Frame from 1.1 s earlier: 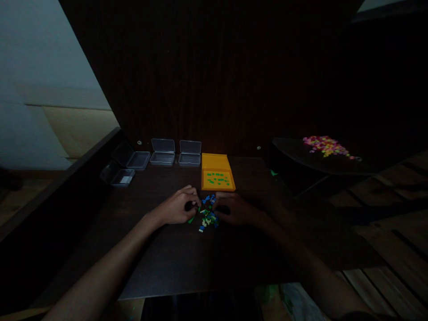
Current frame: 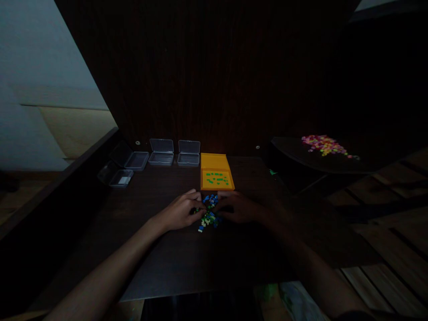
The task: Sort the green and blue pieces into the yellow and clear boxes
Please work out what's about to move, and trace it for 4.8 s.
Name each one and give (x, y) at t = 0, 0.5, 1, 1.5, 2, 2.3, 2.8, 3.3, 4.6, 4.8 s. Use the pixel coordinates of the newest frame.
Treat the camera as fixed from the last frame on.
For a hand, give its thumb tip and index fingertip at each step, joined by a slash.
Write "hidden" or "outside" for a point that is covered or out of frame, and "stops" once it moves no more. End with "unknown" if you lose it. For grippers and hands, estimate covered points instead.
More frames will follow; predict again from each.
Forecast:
left hand: (205, 212)/(206, 215) (204, 214)/(206, 216) (204, 212)/(205, 214) (204, 212)/(205, 214) (207, 206)/(206, 210) (207, 205)/(208, 207) (207, 205)/(209, 205) stops
right hand: (219, 215)/(213, 215) (220, 215)/(215, 214) (220, 216)/(215, 214) (221, 216)/(217, 216) (219, 215)/(217, 214) (217, 213)/(217, 213) (214, 207)/(213, 206) stops

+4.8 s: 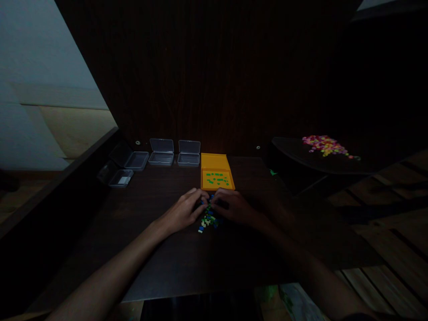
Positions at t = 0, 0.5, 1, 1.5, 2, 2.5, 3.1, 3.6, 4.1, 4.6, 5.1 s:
small green piece: hidden hidden (212, 208) (211, 208) (210, 208) (210, 209) (210, 192) (211, 179) (205, 177) (206, 178) hidden
left hand: (206, 205)/(209, 203) (205, 209)/(207, 210) (204, 209)/(206, 211) (204, 209)/(206, 212) (206, 206)/(207, 207) (201, 193)/(202, 197) (196, 189)/(198, 191) stops
right hand: (212, 207)/(212, 206) (214, 209)/(215, 210) (213, 210)/(214, 210) (212, 210)/(212, 210) (210, 212)/(209, 210) (210, 211)/(210, 210) (210, 211)/(211, 209) (213, 180)/(213, 181) (207, 178)/(206, 177) (210, 182)/(204, 180) (206, 189)/(207, 186)

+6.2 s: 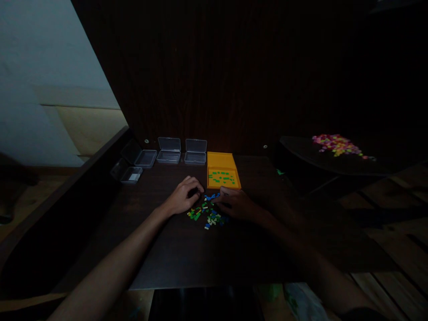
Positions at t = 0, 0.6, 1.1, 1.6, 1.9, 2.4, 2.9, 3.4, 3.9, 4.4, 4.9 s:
small green piece: hidden (216, 204) (219, 184) (215, 177) (215, 176) hidden hidden hidden hidden hidden hidden
left hand: (199, 194)/(203, 194) (200, 207)/(202, 206) (201, 205)/(204, 206) (199, 205)/(205, 206) (201, 205)/(205, 206) (202, 207)/(206, 207) (203, 206)/(205, 207) (196, 194)/(200, 198) (193, 188)/(197, 195) (192, 186)/(197, 193) (191, 186)/(197, 191)
right hand: (218, 205)/(213, 203) (219, 207)/(216, 205) (221, 186)/(218, 186) (217, 177)/(215, 177) (218, 175)/(214, 175) (218, 187)/(215, 192) (217, 191)/(217, 196) (209, 204)/(205, 206) (207, 205)/(203, 206) (204, 206)/(200, 210) (210, 192)/(204, 195)

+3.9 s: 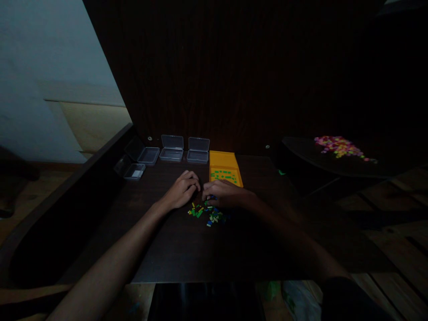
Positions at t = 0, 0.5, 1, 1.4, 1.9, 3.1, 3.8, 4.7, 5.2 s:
small green piece: hidden hidden (207, 190) (223, 175) (223, 174) (222, 174) hidden hidden hidden
small green piece: hidden hidden hidden hidden hidden hidden (208, 199) (228, 175) hidden
left hand: (195, 186)/(199, 193) (194, 184)/(199, 191) (193, 184)/(199, 189) (194, 184)/(199, 189) (195, 185)/(200, 189) (196, 187)/(200, 191) (200, 192)/(206, 195) (199, 189)/(208, 191) (202, 189)/(210, 193)
right hand: (209, 203)/(205, 204) (206, 204)/(202, 208) (212, 190)/(207, 193) (226, 174)/(222, 174) (228, 175)/(222, 173) (227, 174)/(222, 174) (212, 200)/(210, 203) (230, 174)/(229, 176) (229, 181)/(224, 182)

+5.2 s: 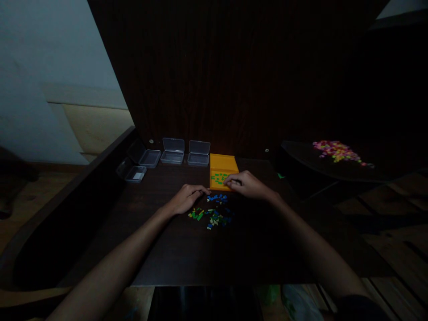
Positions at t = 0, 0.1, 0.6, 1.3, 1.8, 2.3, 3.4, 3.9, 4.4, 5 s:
small green piece: hidden hidden hidden hidden hidden (230, 210) (237, 201) (235, 202) (238, 185) (234, 174)
left hand: (202, 192)/(211, 196) (203, 192)/(212, 195) (204, 198)/(213, 199) (216, 221)/(220, 219) (220, 226)/(221, 222) (220, 224)/(221, 222) (222, 228)/(222, 225) (220, 229)/(222, 226) stops
right hand: (229, 184)/(224, 185) (228, 194)/(223, 196) (226, 225)/(219, 217) (229, 224)/(219, 220) (229, 223)/(225, 222) (232, 212)/(230, 213) (240, 204)/(236, 203) (237, 205)/(235, 202) (240, 186)/(239, 187) (237, 175)/(233, 175)

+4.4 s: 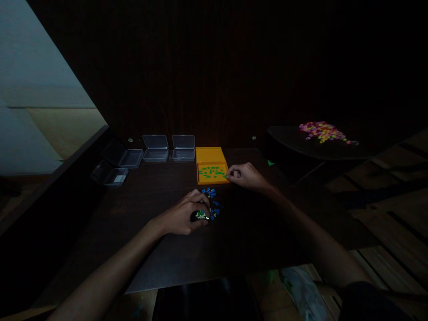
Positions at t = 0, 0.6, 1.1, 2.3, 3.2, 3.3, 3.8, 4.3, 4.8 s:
small green piece: (227, 177) (222, 166) (222, 169) (223, 170) hidden hidden hidden hidden hidden
left hand: (207, 224)/(211, 222) (207, 224)/(209, 221) (207, 225)/(210, 222) (207, 225)/(211, 222) (208, 227)/(210, 222) (207, 227)/(210, 221) (189, 188)/(190, 194) (179, 179)/(180, 185) (179, 180)/(181, 185)
right hand: (228, 177)/(227, 178) (225, 167)/(222, 167) (224, 169)/(221, 168) (226, 169)/(223, 170) (218, 179)/(212, 180) (218, 189)/(212, 190) (209, 225)/(208, 218) (213, 225)/(208, 220) (210, 224)/(205, 221)

